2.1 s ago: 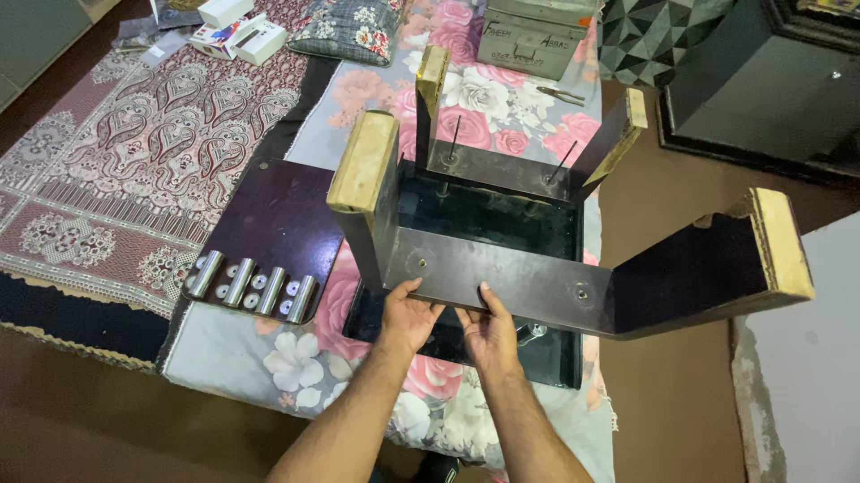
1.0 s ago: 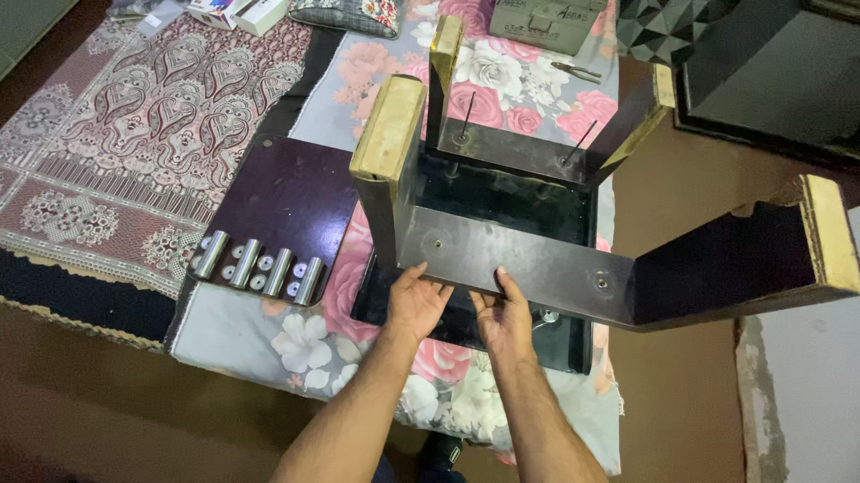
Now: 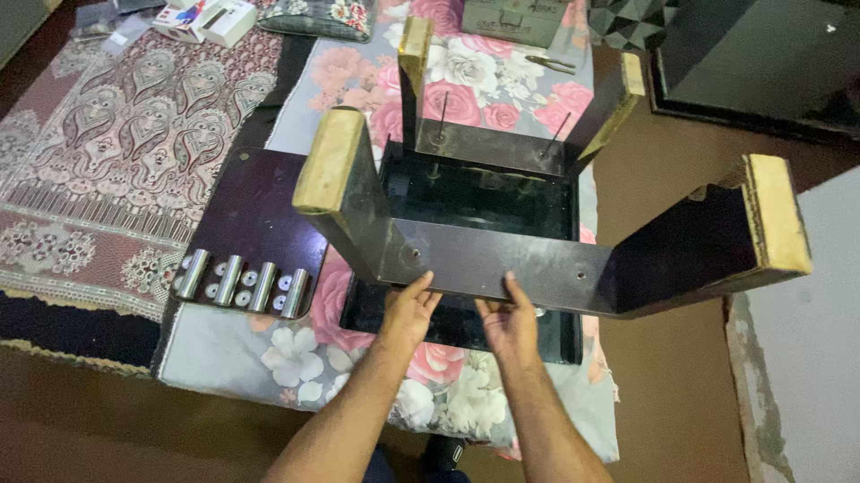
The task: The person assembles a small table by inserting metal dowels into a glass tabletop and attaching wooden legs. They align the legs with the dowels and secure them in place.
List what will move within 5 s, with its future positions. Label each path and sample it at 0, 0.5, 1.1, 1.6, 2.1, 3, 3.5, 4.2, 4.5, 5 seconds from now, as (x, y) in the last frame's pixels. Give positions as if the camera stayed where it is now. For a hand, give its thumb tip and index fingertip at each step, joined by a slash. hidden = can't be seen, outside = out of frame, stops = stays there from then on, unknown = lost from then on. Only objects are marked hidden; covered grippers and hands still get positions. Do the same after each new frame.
left hand: (428, 279)/(417, 265) (427, 277)/(418, 269) (508, 286)/(503, 275) stops
right hand: (513, 277)/(505, 275) (584, 282)/(570, 277) (581, 278)/(572, 277) (598, 285)/(583, 281) (602, 288)/(588, 280) (607, 285)/(585, 277) (608, 289)/(585, 282) stops

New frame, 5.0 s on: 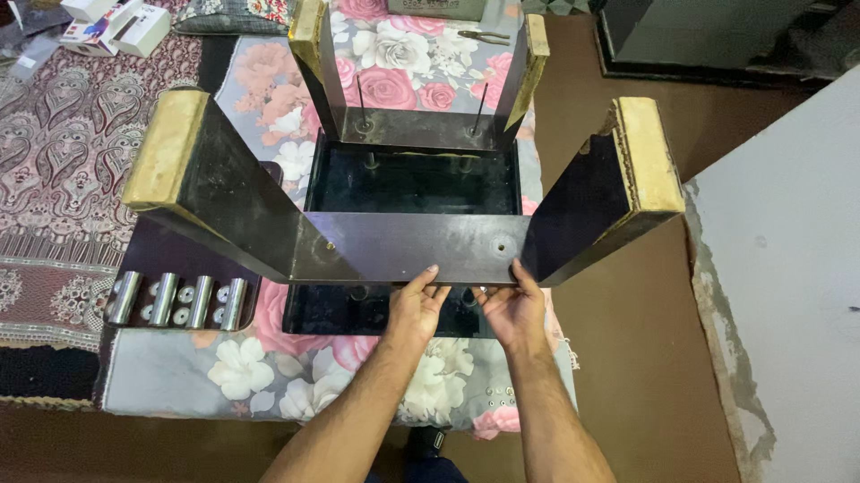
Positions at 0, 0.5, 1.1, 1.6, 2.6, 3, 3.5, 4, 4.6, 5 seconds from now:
U-shaped wooden leg frame: (415, 247) (416, 246) (415, 251) (415, 254) (417, 259) (419, 262) (399, 290) (394, 300) stops
left hand: (435, 271)/(426, 258) (434, 271)/(424, 257) (434, 275)/(421, 259) (433, 279)/(419, 262) (432, 280)/(420, 264) (420, 284)/(421, 285) (256, 298)/(211, 264) (272, 260)/(244, 223) stops
right hand: (519, 263)/(504, 254) (513, 268)/(506, 262) (499, 273)/(496, 267) (500, 273)/(504, 272) (492, 273)/(499, 280) (493, 274)/(499, 283) (526, 306)/(588, 289) (526, 283)/(568, 252) (527, 287)/(572, 260) (522, 289)/(569, 260)

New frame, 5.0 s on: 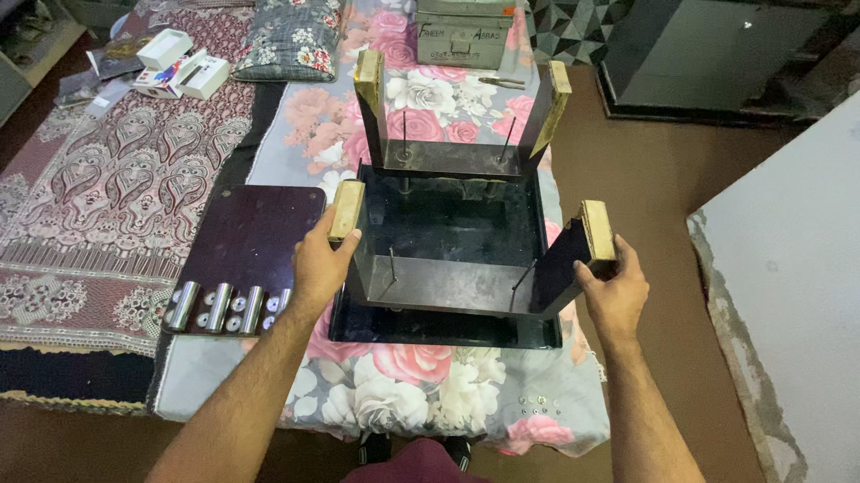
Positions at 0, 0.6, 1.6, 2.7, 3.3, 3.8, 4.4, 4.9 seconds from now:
left hand: (359, 233)/(334, 203) (357, 233)/(330, 201) (396, 245)/(394, 245) (383, 273)/(375, 282) (385, 279)/(372, 288) (381, 310)/(346, 294) (251, 341)/(197, 324) (169, 338)/(132, 321)
right hand: (577, 262)/(619, 236) (564, 259)/(602, 235) (388, 232)/(387, 225) (397, 259)/(399, 238) (391, 257)/(393, 254) (413, 288)/(413, 266) (360, 312)/(364, 277) (262, 312)/(263, 287)

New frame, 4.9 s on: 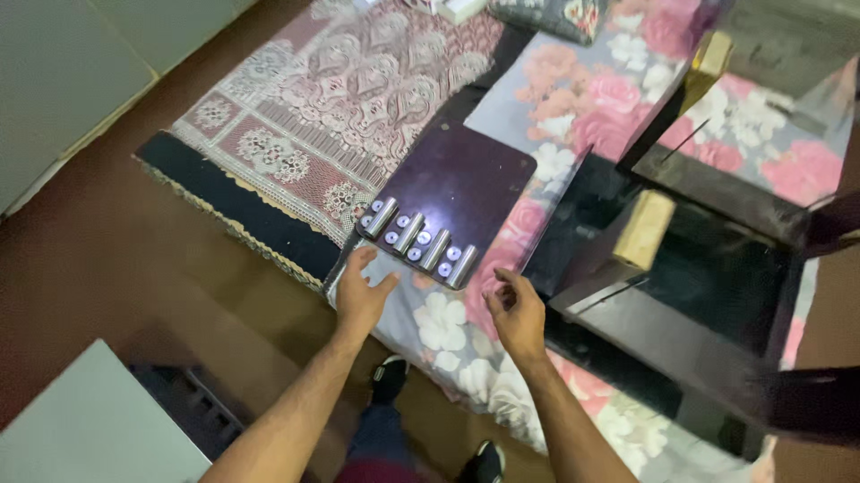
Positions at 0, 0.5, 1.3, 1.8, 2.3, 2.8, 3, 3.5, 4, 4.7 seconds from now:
round metal cap with hole: (445, 268) (445, 268) (445, 268) (433, 281) (446, 247) (593, 303) (653, 317) (636, 288) (630, 284) (599, 291)
left hand: (397, 277)/(374, 249) (406, 248)/(403, 233) (399, 255)/(399, 247) (398, 260)/(399, 252) (440, 244)/(447, 236) (586, 297)/(591, 276) (610, 336)/(612, 326) (593, 343)/(588, 329) (586, 339)/(579, 324) (578, 335)/(570, 316)
right hand: (487, 293)/(497, 270) (438, 272)/(460, 262) (434, 267)/(449, 255) (424, 284)/(427, 284) (433, 253)/(436, 246) (582, 316)/(619, 305) (639, 328)/(684, 317) (630, 301)/(667, 277) (624, 295)/(652, 269) (598, 302)/(617, 284)

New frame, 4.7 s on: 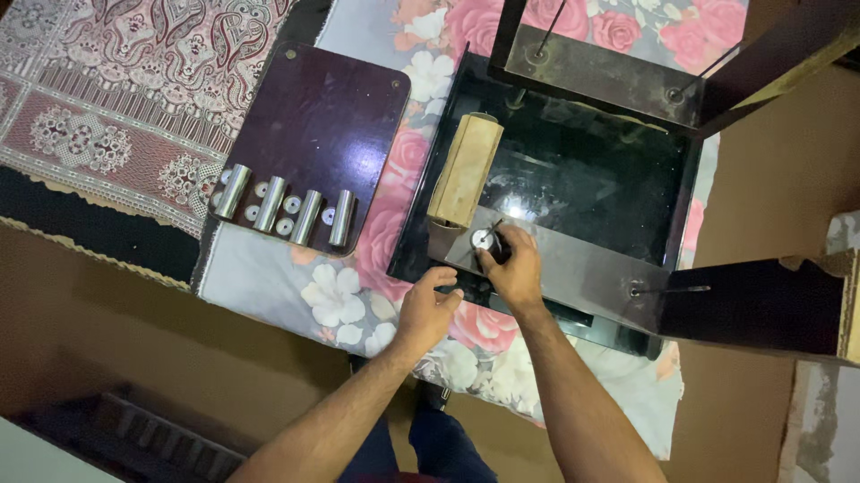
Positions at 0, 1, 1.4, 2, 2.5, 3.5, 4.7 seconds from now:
round metal cap with hole: (482, 239) (475, 264) stops
shiny metal tube: (341, 217) (341, 217) (341, 217) (341, 217) (343, 213) (370, 214) (503, 210)
left hand: (459, 295)/(452, 274) (382, 317)/(374, 290) (298, 308)/(291, 282) (222, 216)/(222, 199) (227, 212)/(232, 201) (278, 242)/(275, 183) (457, 302)/(447, 266)
right hand: (481, 252)/(498, 228) (502, 332)/(542, 292) (451, 349)/(483, 327) (302, 228)/(318, 209) (310, 225)/(339, 225) (359, 256)/(393, 228) (489, 237)/(502, 209)

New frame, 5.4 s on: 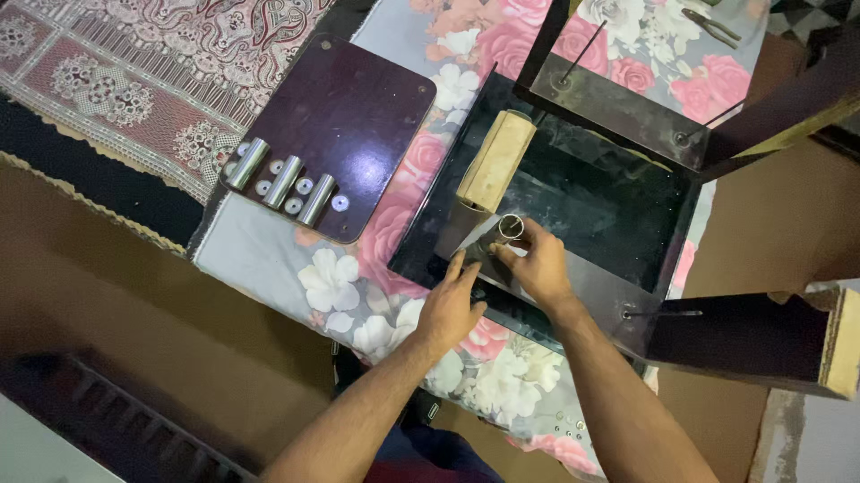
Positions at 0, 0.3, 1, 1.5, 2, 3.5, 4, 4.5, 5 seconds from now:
shiny metal tube: (504, 235) (504, 237) (503, 237) (498, 238) (498, 244) hidden hidden hidden (481, 250)
round metal cap with hole: (340, 203) (340, 203) (340, 203) (340, 203) (340, 203) (340, 203) (343, 206) (331, 191) (388, 253)
left hand: (481, 308)/(474, 264) (498, 284)/(477, 234) (492, 257)/(480, 234) (488, 259)/(475, 228) (484, 282)/(467, 235) (265, 186)/(255, 147) (270, 189)/(264, 158) (292, 184)/(291, 161) (369, 253)/(374, 243)
right hand: (494, 248)/(503, 230) (491, 249)/(503, 230) (490, 250)/(504, 233) (488, 252)/(494, 234) (489, 277)/(529, 231) (330, 205)/(348, 180) (332, 209)/(346, 193) (314, 192)/(336, 177) (379, 267)/(399, 240)

